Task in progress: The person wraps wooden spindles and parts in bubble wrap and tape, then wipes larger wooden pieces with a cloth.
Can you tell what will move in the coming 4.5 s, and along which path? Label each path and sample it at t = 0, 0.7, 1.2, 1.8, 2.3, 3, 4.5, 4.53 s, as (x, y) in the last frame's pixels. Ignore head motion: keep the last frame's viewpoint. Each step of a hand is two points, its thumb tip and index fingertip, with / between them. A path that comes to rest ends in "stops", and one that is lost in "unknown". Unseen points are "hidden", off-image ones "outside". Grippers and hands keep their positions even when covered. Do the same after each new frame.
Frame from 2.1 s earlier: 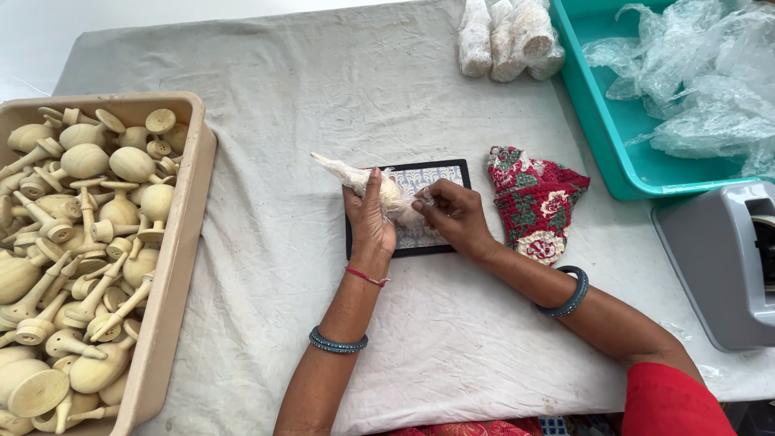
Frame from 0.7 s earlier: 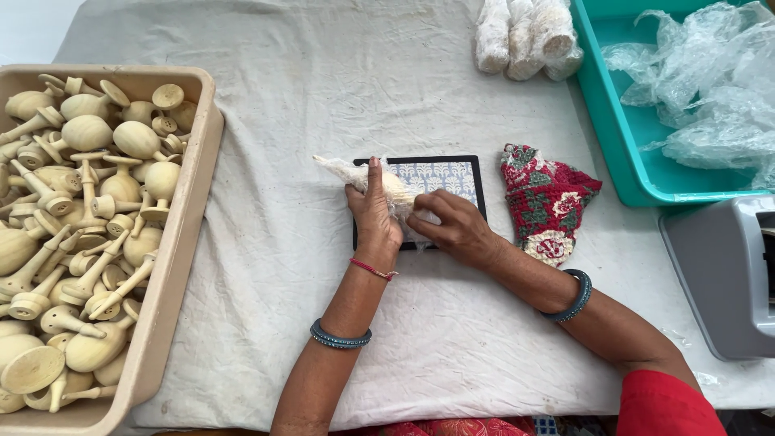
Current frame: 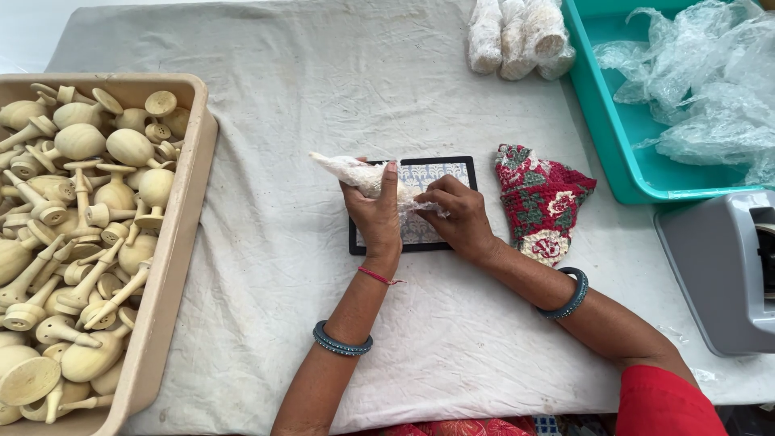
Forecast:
bubble-wrapped wooden spindle: (375, 182) (381, 180) (381, 184) (386, 182) (383, 185) (396, 185) (415, 174) (415, 174)
left hand: (389, 166)/(364, 160) (400, 173)/(386, 166) (400, 176)/(387, 168) (406, 180)/(394, 167) (390, 174)/(383, 168) (429, 196)/(402, 163) (436, 193)/(414, 169) (436, 193)/(415, 169)
right hand: (417, 215)/(417, 198) (429, 194)/(429, 191) (425, 206)/(421, 198) (423, 209)/(424, 201) (409, 215)/(414, 192) (428, 199)/(428, 193) (432, 193)/(446, 145) (436, 187)/(446, 153)

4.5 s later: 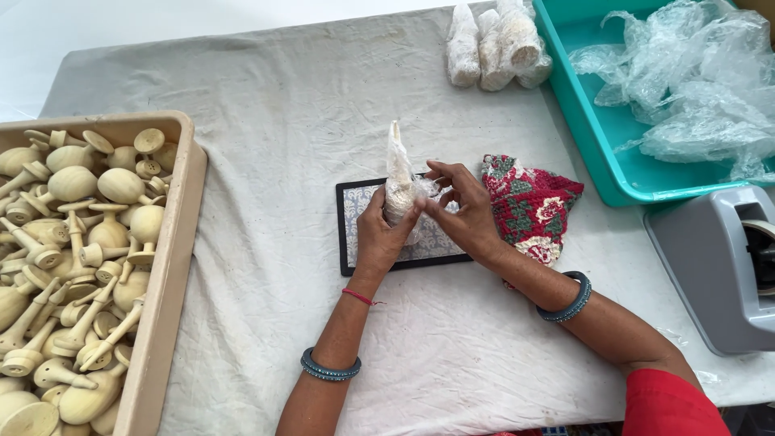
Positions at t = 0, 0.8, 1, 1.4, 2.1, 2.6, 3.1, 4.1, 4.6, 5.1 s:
bubble-wrapped wooden spindle: (400, 190) (402, 196) (403, 197) (395, 192) (394, 188) (394, 184) (398, 184) (413, 191) (414, 190) (421, 201)
left hand: (421, 207)/(400, 185) (408, 217)/(403, 184) (411, 218)/(405, 183) (406, 209)/(393, 179) (406, 212)/(397, 178) (404, 205)/(396, 178) (415, 207)/(394, 175) (434, 214)/(411, 181) (426, 213)/(401, 187) (430, 222)/(408, 197)
right hand: (420, 201)/(427, 168) (425, 192)/(427, 189) (425, 196)/(420, 192) (423, 201)/(422, 194) (417, 206)/(416, 199) (413, 209)/(409, 191) (432, 201)/(426, 185) (464, 176)/(461, 153) outside outside

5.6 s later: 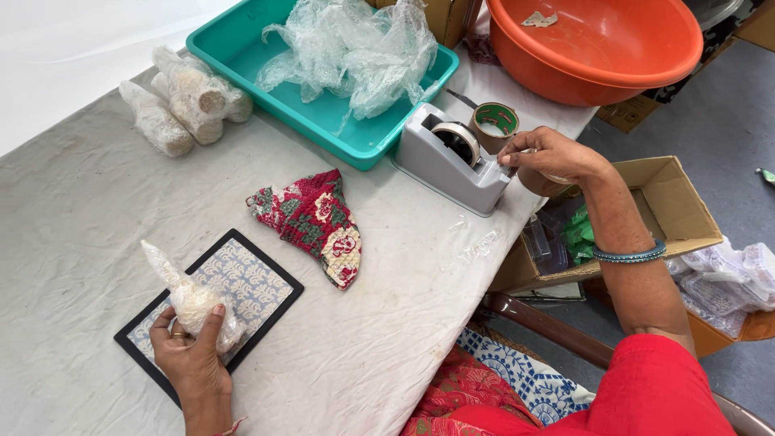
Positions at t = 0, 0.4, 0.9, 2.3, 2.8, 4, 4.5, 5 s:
left hand: (216, 311)/(176, 306) (216, 308)/(176, 303) (215, 312)/(175, 306) (224, 298)/(189, 291) (219, 297)/(185, 294) (209, 307)/(183, 291) (181, 308)/(190, 287) (174, 311)/(184, 285)
right hand: (503, 162)/(500, 165) (506, 160)/(498, 164) (530, 158)/(531, 168) (465, 215)/(461, 204) (209, 309)/(231, 299) (224, 296)/(235, 295) (212, 297)/(231, 284) (249, 286)/(238, 260)

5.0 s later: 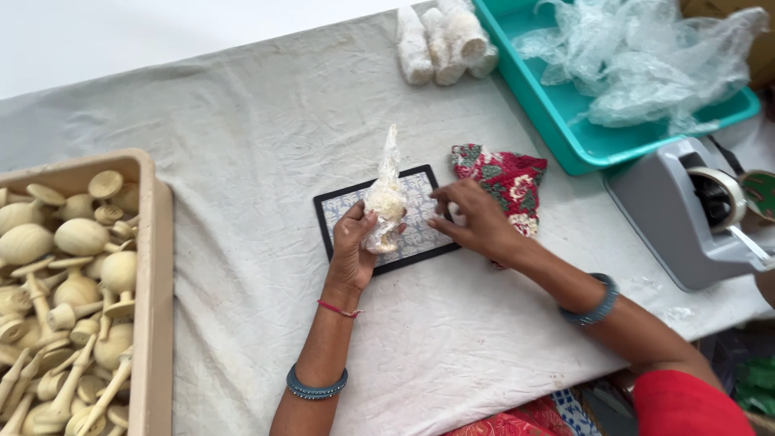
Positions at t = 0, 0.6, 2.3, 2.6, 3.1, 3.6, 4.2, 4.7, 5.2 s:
bubble-wrapped wooden spindle: (385, 197) (407, 211) (425, 213) (426, 212) (424, 216) (427, 216) (421, 217) (422, 216) (430, 213)
left hand: (375, 211)/(384, 194) (395, 225)/(399, 207) (406, 230)/(415, 208) (411, 231)/(416, 202) (410, 233)/(417, 206) (409, 230)/(419, 206) (396, 226)/(415, 207) (395, 218)/(409, 208) (399, 215)/(417, 212)
right hand: (429, 224)/(431, 197) outside (717, 280)/(718, 281) (486, 239)/(490, 242) (443, 225)/(451, 231) (457, 226)/(460, 214) (443, 224)/(445, 226) (441, 221)/(443, 229) (442, 222)/(448, 210)

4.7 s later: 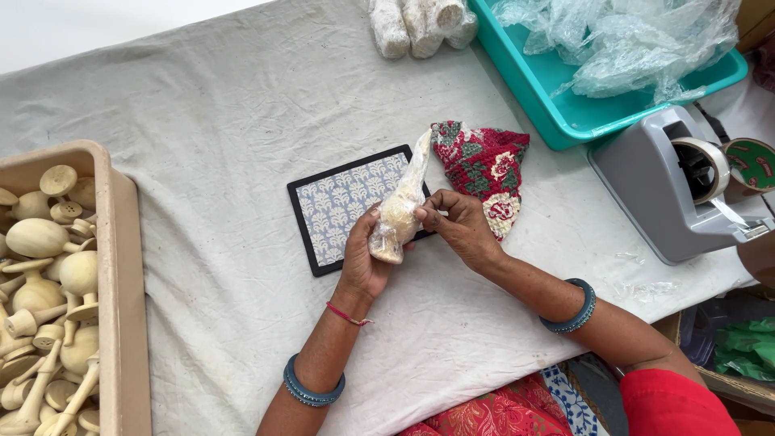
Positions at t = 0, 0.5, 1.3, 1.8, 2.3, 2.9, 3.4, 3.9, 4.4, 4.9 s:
bubble-wrapped wooden spindle: (401, 207) (408, 204) (411, 193) (408, 197) (401, 211) (418, 218) (414, 220) (408, 223) (406, 221) (401, 222)
left hand: (372, 211)/(388, 199) (376, 208)/(396, 203) (383, 219)/(397, 196) (396, 215)/(391, 189) (416, 222)/(403, 195) (434, 238)/(414, 196) (412, 221)/(414, 209) (406, 222)/(403, 205) (408, 223)/(402, 205) (402, 225)/(394, 207)
right hand: (419, 212)/(423, 219) (420, 213)/(427, 200) (430, 202)/(420, 180) (421, 210)/(417, 184) (425, 217)/(422, 178) (431, 207)/(425, 196) (484, 216)/(484, 192) outside (754, 208)/(747, 213) outside/(773, 237)

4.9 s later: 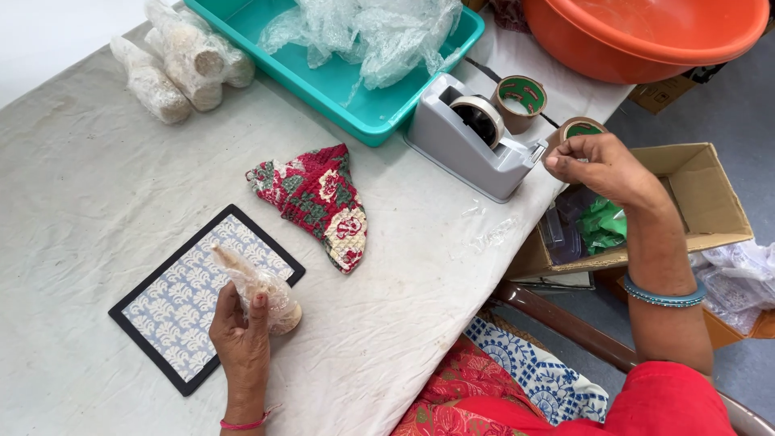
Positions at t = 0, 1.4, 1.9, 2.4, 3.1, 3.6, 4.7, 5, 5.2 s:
bubble-wrapped wooden spindle: (262, 292) (260, 294) (270, 283) (263, 318) (216, 283) (195, 284) (228, 261) (191, 104) (166, 44)
left hand: (261, 296)/(250, 279) (278, 287)/(263, 268) (279, 286)/(272, 264) (226, 305)/(281, 285) (208, 295)/(226, 260) (200, 292)/(196, 266) (232, 284)/(199, 255) (241, 275)/(228, 256) (253, 277)/(238, 259)
right hand: (552, 161)/(548, 164) (257, 286)/(270, 274) (277, 259)/(277, 241) (256, 284)/(231, 275) (257, 248)/(235, 221) (249, 319)/(239, 279) (254, 298)/(240, 245) (210, 150)/(213, 113) (176, 82)/(201, 56)

